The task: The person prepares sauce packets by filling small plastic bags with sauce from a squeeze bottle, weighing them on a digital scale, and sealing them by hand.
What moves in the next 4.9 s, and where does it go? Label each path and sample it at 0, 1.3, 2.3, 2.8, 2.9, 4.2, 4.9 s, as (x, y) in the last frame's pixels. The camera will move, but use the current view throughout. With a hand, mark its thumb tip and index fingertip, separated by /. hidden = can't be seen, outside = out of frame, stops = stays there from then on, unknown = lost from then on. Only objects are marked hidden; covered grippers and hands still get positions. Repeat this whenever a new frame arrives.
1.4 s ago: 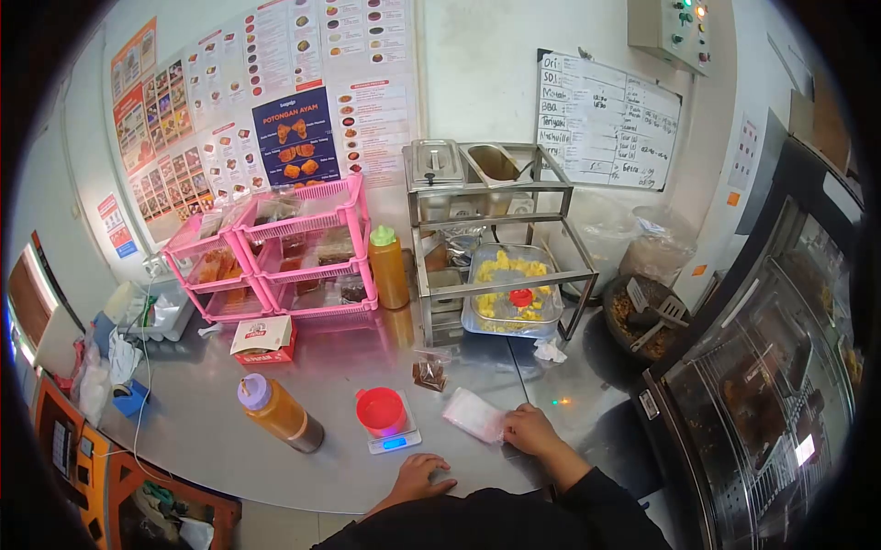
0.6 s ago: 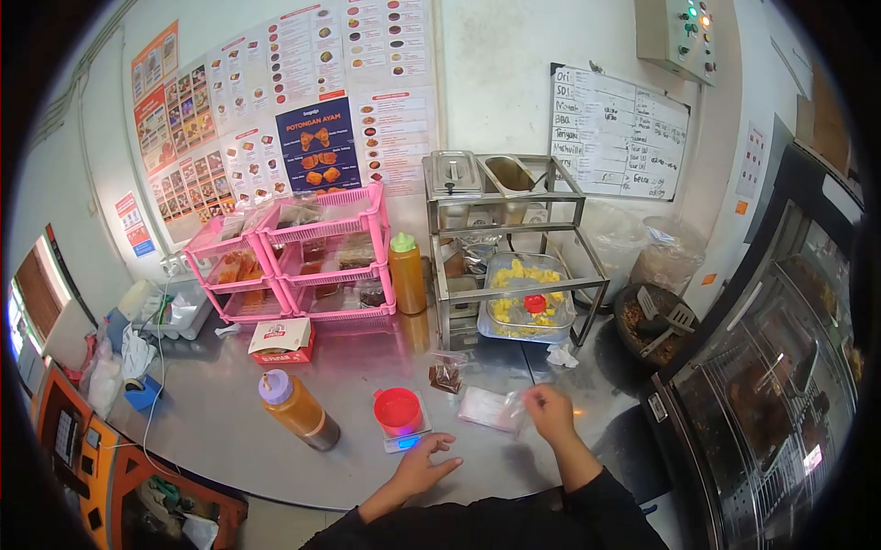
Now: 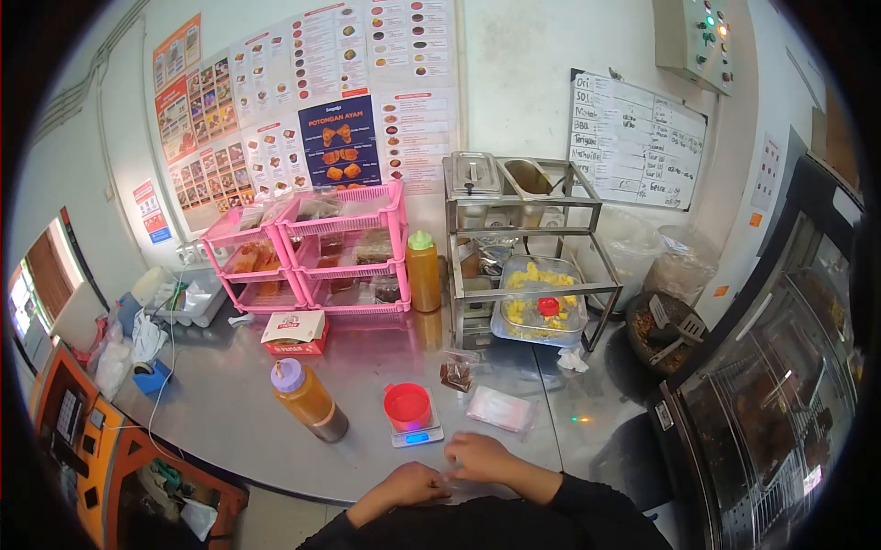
squeeze bottle with purple cap: (308, 400) (308, 400) (308, 400) (273, 380) (267, 359) (287, 366) (306, 380)
small clear sauce bag: (449, 476) (439, 477) (281, 476) (236, 437) (238, 429) (232, 401) (341, 403)
left hand: (448, 495)/(436, 491) (434, 470)/(433, 469) (268, 477)/(291, 450) (238, 451)/(242, 420) (238, 442)/(246, 413) (223, 396)/(241, 372) (329, 417)/(340, 375)
right hand: (446, 476)/(455, 464) (449, 478)/(447, 471) (305, 419)/(319, 360) (282, 393)/(247, 358) (271, 377)/(236, 355) (294, 391)/(288, 342) (347, 399)/(349, 397)

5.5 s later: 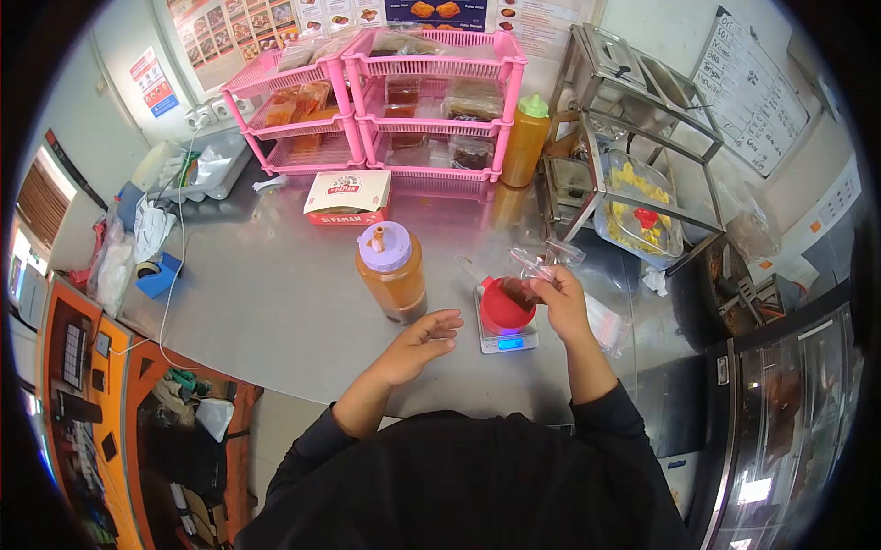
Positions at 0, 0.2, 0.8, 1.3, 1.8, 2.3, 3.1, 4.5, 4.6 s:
squeeze bottle with purple cap: (392, 272) (392, 272) (392, 272) (392, 272) (382, 276) (367, 253) (381, 265) stops
small clear sauce bag: (522, 282) (513, 296) (502, 295) (402, 362) (308, 368) (322, 361) (337, 355) (450, 381) (461, 381)
left hand: (452, 344)/(460, 313) (453, 345)/(461, 316) (458, 352)/(462, 319) (402, 392)/(428, 346) (325, 402)/(324, 347) (337, 395)/(334, 349) (317, 386)/(326, 349) (438, 388)/(435, 385) (448, 387)/(445, 384)
right hand: (531, 285)/(531, 281) (533, 287)/(541, 266) (512, 309)/(519, 302) (412, 339)/(424, 271) (395, 300)/(381, 236) (380, 276)/(323, 269) (380, 290)/(394, 223) (464, 369)/(462, 371) (473, 367)/(471, 371)

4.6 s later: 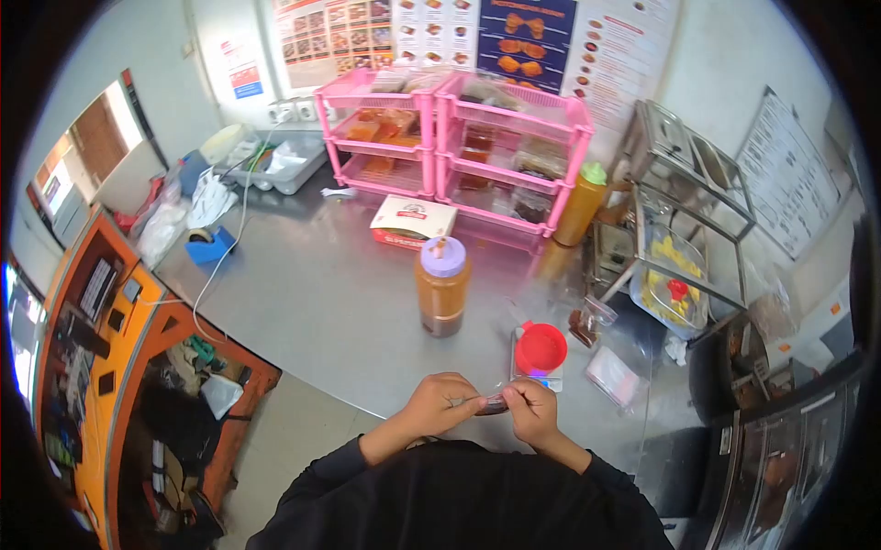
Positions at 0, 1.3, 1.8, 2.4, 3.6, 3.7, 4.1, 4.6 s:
small clear sauce bag: (490, 404) (597, 329) (590, 323) stops
left hand: (483, 403)/(479, 401) (479, 393)/(457, 395) (481, 404)/(472, 401) (557, 443)/(549, 436) (608, 425)/(607, 413) (608, 420)/(607, 408) (608, 406)/(604, 403) (608, 403)/(603, 401)
right hand: (507, 391)/(504, 394) (618, 328)/(610, 331) (653, 380)/(655, 379) (633, 405)/(636, 400) (615, 416)/(615, 414) (623, 419)/(622, 417) (616, 423)/(616, 417) (609, 421)/(614, 419)

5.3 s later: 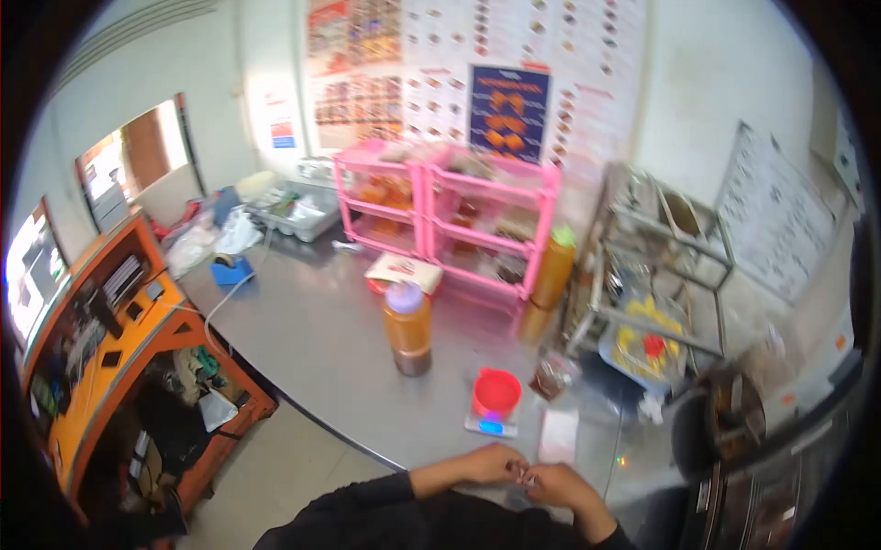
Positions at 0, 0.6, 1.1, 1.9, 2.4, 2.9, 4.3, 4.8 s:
small clear sauce bag: (520, 476) (462, 468) (427, 464) (353, 417) (324, 395) (329, 379) (333, 381) (319, 338)
left hand: (517, 481)/(524, 474) (459, 483)/(452, 485) (421, 464)/(419, 467) (349, 403)/(350, 408) (321, 386)/(321, 385) (323, 393)/(343, 381) (327, 395)/(351, 390) (317, 361)/(337, 329)
right hand: (528, 493)/(526, 482) (465, 459)/(466, 451) (422, 455)/(427, 460) (353, 420)/(351, 411) (328, 407)/(333, 401) (329, 396)/(326, 391) (336, 391)/(335, 387) (390, 345)/(434, 316)

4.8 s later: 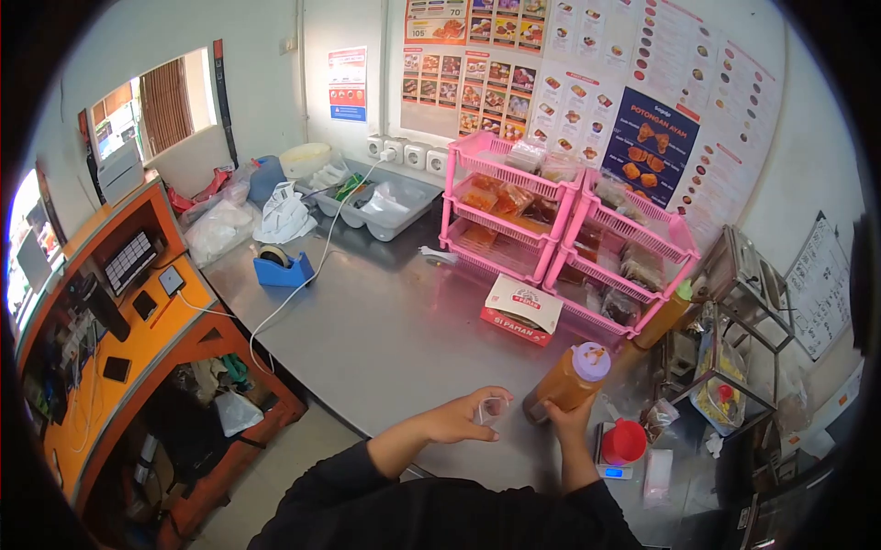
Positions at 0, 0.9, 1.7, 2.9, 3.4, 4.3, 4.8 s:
squeeze bottle with purple cap: (566, 384) (599, 336) (578, 375) (559, 397) stops
small clear sauce bag: (490, 411) (483, 380) (486, 393) (641, 444) (646, 452) (706, 494) (700, 495)
left hand: (494, 443)/(511, 398) (490, 406)/(506, 375) (502, 398)/(515, 368) (646, 437)/(649, 405) (640, 469)/(627, 461) (700, 491)/(695, 491) (705, 492)/(701, 489)
right hand: (547, 404)/(590, 372) (610, 344)/(592, 323) (590, 398)/(604, 350) (677, 495)/(682, 477) unknown

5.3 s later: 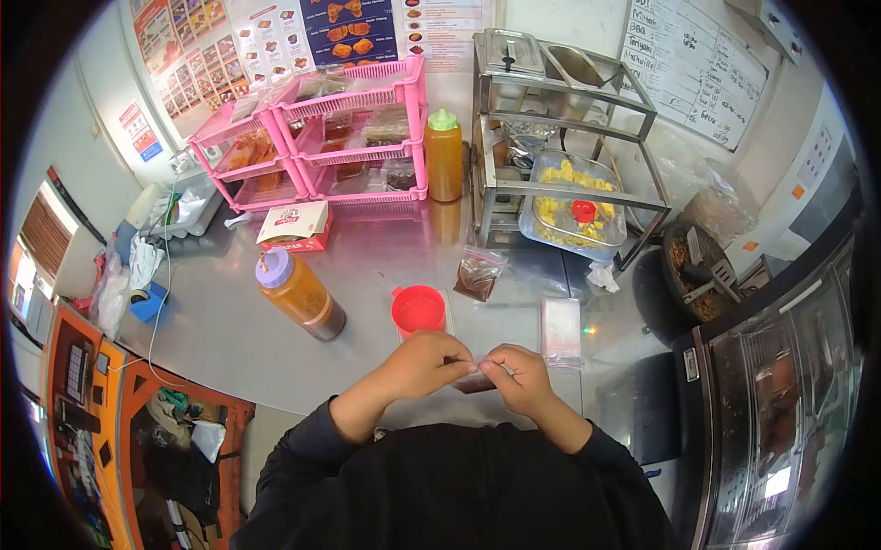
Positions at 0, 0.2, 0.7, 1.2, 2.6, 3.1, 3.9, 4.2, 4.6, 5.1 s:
small clear sauce bag: (476, 377) (477, 375) (470, 366) (457, 376) (420, 396) (421, 380) (421, 387) (428, 389) (475, 311) (477, 279)
left hand: (472, 368)/(466, 366) (475, 370)/(470, 370) (466, 367)/(462, 367) (440, 373)/(436, 371) (406, 410)/(401, 406) (411, 403)/(406, 398) (408, 398)/(406, 395) (412, 387)/(410, 375) (420, 401)/(407, 381) (423, 396)/(415, 386)
right hand: (485, 365)/(488, 367) (484, 367)/(486, 368) (476, 357)/(478, 358) (466, 360)/(470, 363) (413, 391)/(424, 391) (425, 381)/(431, 384) (416, 395)/(420, 397) (419, 379)/(428, 383) (485, 303)/(481, 300) (556, 355)/(558, 351)

